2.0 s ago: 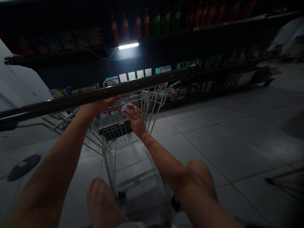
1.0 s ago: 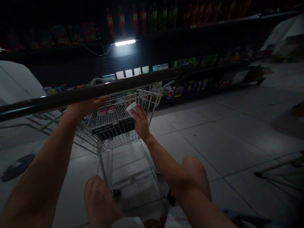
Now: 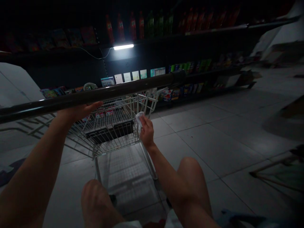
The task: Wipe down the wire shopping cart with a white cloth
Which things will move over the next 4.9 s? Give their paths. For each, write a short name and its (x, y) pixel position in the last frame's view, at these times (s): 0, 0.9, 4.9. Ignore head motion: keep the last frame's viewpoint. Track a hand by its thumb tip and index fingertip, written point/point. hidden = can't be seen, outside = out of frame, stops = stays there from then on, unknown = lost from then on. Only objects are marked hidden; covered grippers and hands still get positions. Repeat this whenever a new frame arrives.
white cloth: (140, 118) (146, 117) (125, 141)
left hand: (101, 103)/(101, 95) (153, 90)/(149, 88) unknown
right hand: (143, 124)/(139, 114) (147, 123)/(142, 118) (125, 146)/(118, 139)

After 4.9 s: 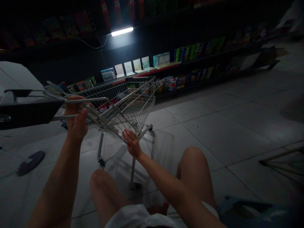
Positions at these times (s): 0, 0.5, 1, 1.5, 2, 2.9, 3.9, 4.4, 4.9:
wire shopping cart: hidden (114, 112) (110, 114) (111, 115) (108, 117) (113, 117) (117, 116) (117, 115) (113, 113)
white cloth: (125, 134) (106, 120) (112, 104) (123, 122) (128, 138) (124, 121) (136, 133) hidden hidden
right hand: (126, 139)/(119, 132) (111, 128)/(102, 122) (119, 113)/(109, 102) (127, 131)/(121, 120) (131, 143)/(124, 137) (131, 131)/(125, 121) (138, 139)/(134, 132) unknown

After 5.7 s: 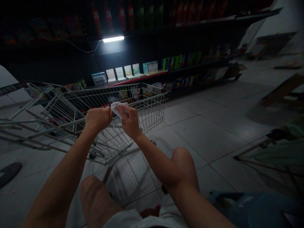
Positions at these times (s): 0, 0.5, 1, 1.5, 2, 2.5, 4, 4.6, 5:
white cloth: (116, 108) (144, 102) (158, 110) (136, 129) (128, 116) (131, 121) (129, 112) (139, 107) (140, 122)
left hand: (115, 109)/(108, 113) (106, 116)/(97, 120) (100, 116)/(92, 119) (102, 113)/(94, 116) (103, 112)/(94, 115) (121, 108)/(113, 111) (121, 106)/(114, 109) (127, 105)/(119, 109) (135, 104)/(131, 106)
right hand: (124, 119)/(117, 108) (148, 109)/(145, 98) (154, 117)/(156, 107) (136, 136)/(134, 128) (130, 125)/(128, 115) (134, 130)/(129, 122) (134, 116)/(130, 111) (142, 116)/(139, 109) (143, 124)/(138, 119)

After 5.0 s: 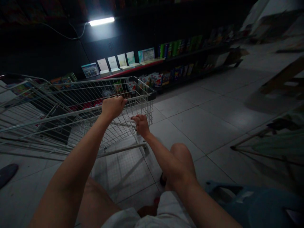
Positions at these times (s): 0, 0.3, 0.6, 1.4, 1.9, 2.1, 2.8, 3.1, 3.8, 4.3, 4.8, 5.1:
wire shopping cart: (82, 117) (78, 120) (74, 122) (62, 133) (67, 130) (67, 129) (70, 127) (70, 127) (72, 128) (67, 132) (63, 135) (61, 135)
white cloth: (134, 120) (134, 115) (133, 115) (128, 112) (138, 133) (142, 126) (143, 128) (136, 142) (143, 125) (140, 149) (137, 148) (132, 118)
left hand: (126, 101)/(121, 103) (123, 104)/(118, 106) (119, 107)/(113, 110) (113, 102)/(111, 112) (136, 111)/(128, 114) (135, 111)/(128, 114) (133, 112)/(125, 115) (133, 112)/(125, 116) (134, 114)/(125, 118) (130, 119)/(122, 122) (125, 117)/(120, 121) (125, 118)/(120, 121)
right hand: (138, 122)/(132, 117) (136, 119)/(132, 113) (139, 121)/(133, 113) (132, 119)/(128, 106) (143, 137)/(137, 130) (146, 131)/(141, 123) (147, 130)/(143, 123) (142, 141)/(137, 136) (147, 133)/(144, 125) (147, 153)/(140, 146) (142, 149)/(136, 143) (139, 118)/(128, 112)

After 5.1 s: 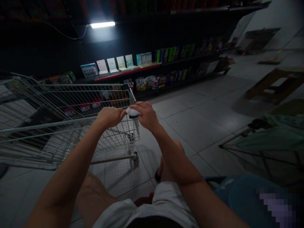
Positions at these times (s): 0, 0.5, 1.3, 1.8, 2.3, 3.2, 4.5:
wire shopping cart: (69, 124) (69, 125) (68, 127) (71, 119) (84, 108) (88, 107) (85, 110)
white cloth: (132, 111) (137, 112) (128, 120) (127, 103) (132, 112) (111, 131) (120, 154)
left hand: (126, 111)/(120, 115) (125, 118)/(117, 122) (104, 135)/(93, 142) (118, 128)/(112, 129) (116, 117)/(113, 119) (109, 119)/(106, 125) (107, 123)/(104, 129)
right hand: (138, 112)/(129, 106) (141, 109)/(130, 110) (131, 119)/(122, 120) (130, 111)/(125, 101) (134, 117)/(133, 105) (113, 138)/(110, 130) (121, 153)/(116, 154)

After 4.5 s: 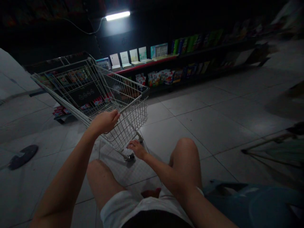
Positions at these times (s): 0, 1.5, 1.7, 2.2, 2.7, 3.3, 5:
wire shopping cart: (100, 101) (102, 102) (101, 101) (102, 103) (101, 103) (98, 105) (93, 105)
white cloth: (130, 146) (142, 132) (140, 110) (137, 131) (136, 129) (136, 129) (129, 142)
left hand: (120, 115)/(117, 120) (116, 122)/(111, 126) (124, 113)/(117, 120) (134, 110)/(124, 114) (136, 113)/(123, 115) (126, 119)/(115, 121) (128, 109)/(122, 114)
right hand: (130, 146)/(126, 147) (144, 134)/(141, 128) (142, 115)/(140, 108) (141, 131)/(135, 126) (137, 131)/(134, 126) (137, 131)/(133, 127) (131, 134)/(132, 134)

